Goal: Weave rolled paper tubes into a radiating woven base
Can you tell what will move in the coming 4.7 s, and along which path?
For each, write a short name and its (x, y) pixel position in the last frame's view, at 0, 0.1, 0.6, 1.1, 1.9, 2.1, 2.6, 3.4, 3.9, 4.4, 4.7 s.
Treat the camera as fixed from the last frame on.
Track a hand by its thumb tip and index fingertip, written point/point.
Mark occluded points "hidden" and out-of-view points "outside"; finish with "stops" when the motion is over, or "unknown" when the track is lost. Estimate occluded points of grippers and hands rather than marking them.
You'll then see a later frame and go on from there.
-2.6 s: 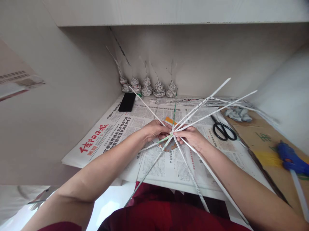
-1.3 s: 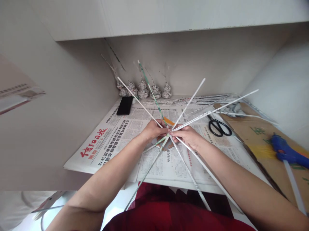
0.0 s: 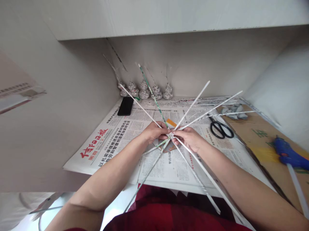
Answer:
radiating woven base of rolled paper tubes: (171, 134) (171, 134) (172, 134) (171, 138) (165, 134) (160, 131) (151, 140) (160, 140) (162, 139) (166, 140) (166, 141)
left hand: (174, 131)/(166, 130) (174, 131)/(166, 129) (174, 133)/(169, 131) (174, 135)/(169, 134) (168, 132)/(164, 129) (163, 129)/(159, 128) (154, 138)/(151, 137) (163, 137)/(157, 135) (167, 137)/(163, 132) (170, 138)/(164, 135) (170, 139)/(167, 136)
right hand: (171, 132)/(171, 132) (171, 132)/(171, 132) (174, 133)/(174, 132) (182, 120)/(184, 119) (215, 115)/(214, 118) (215, 115)/(214, 116) (171, 136)/(168, 128) (169, 140)/(164, 142) (167, 135)/(167, 135) (171, 129)/(172, 130) (174, 122)/(173, 130)

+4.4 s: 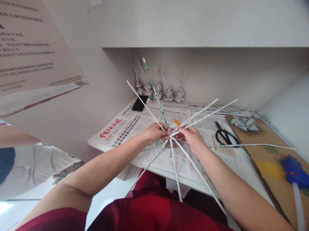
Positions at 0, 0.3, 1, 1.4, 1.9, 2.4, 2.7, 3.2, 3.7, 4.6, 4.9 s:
left hand: (175, 134)/(169, 131) (174, 136)/(172, 133) (171, 137)/(171, 135) (170, 135)/(170, 132) (169, 130)/(170, 127) (171, 133)/(170, 130) stops
right hand: (177, 128)/(177, 129) (180, 122)/(178, 129) (205, 115)/(199, 119) (196, 117)/(197, 118) (181, 125)/(181, 125) (199, 117)/(197, 109) (186, 128)/(187, 111) (177, 134)/(173, 134) (177, 136)/(172, 136) (173, 138)/(170, 137) (173, 138)/(169, 136)

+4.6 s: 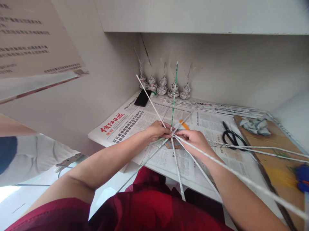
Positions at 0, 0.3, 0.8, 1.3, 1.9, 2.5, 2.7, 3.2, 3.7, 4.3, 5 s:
radiating woven base of rolled paper tubes: (172, 134) (172, 133) (172, 132) (173, 132) (172, 131) (177, 131) (177, 132) (172, 131) (170, 132) (165, 134) (161, 133)
left hand: (174, 133)/(173, 130) (175, 131)/(175, 128) (176, 129)/(175, 126) (176, 130)/(175, 125) (177, 129)/(175, 124) (181, 130)/(179, 126) (181, 131)/(178, 127) (175, 130)/(172, 127) (175, 132)/(170, 127) (169, 133)/(163, 129) (167, 133)/(164, 130)
right hand: (177, 137)/(174, 136) (177, 137)/(173, 135) (177, 133)/(175, 134) (180, 130)/(178, 132) (179, 130)/(178, 135) (180, 129)/(183, 128) (180, 127)/(183, 128) (179, 131)/(180, 128) (176, 127)/(177, 129) (169, 130)/(169, 126) (174, 127)/(172, 128)

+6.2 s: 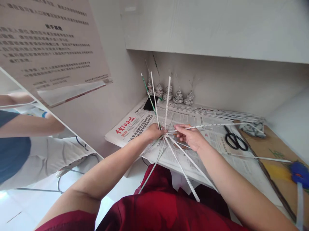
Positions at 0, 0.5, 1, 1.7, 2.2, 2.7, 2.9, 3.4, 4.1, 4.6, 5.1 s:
radiating woven base of rolled paper tubes: (165, 133) (165, 134) (168, 128) (168, 120) (171, 121) (170, 127) (168, 128) (170, 134) (166, 139) stops
left hand: (169, 133)/(165, 134) (170, 131)/(165, 132) (173, 126)/(168, 123) (170, 114)/(166, 115) (172, 116)/(168, 118) (173, 123)/(167, 125) (168, 124)/(167, 127) (164, 160)/(176, 182) (159, 142)/(160, 139) (172, 145)/(170, 141) (171, 141)/(168, 137)
right hand: (176, 128)/(176, 127) (171, 136)/(172, 136) (174, 130)/(175, 130) (202, 125)/(201, 111) (177, 136)/(180, 133) (169, 127)/(168, 132) (167, 126)/(170, 132) (170, 131)/(174, 134) (167, 138)/(171, 139) stops

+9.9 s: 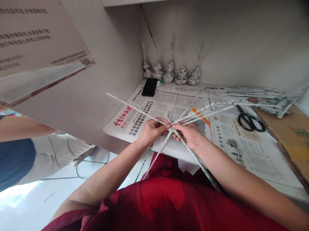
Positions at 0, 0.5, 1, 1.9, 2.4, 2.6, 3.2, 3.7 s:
radiating woven base of rolled paper tubes: (171, 126) (172, 127) (171, 127) (172, 134) (167, 141) (163, 143) (157, 142) (157, 143)
left hand: (172, 127)/(169, 124) (172, 126)/(170, 126) (172, 123)/(169, 123) (174, 133)/(170, 132) (169, 140)/(163, 138) (167, 142)/(160, 140) (159, 143)/(156, 141) (160, 144)/(158, 142)
right hand: (171, 126)/(172, 126) (171, 125)/(171, 127) (171, 126)/(172, 125) (181, 130)/(179, 135) (190, 131)/(186, 137) (187, 131)/(184, 129) (178, 130)/(175, 126) (166, 121)/(161, 124)

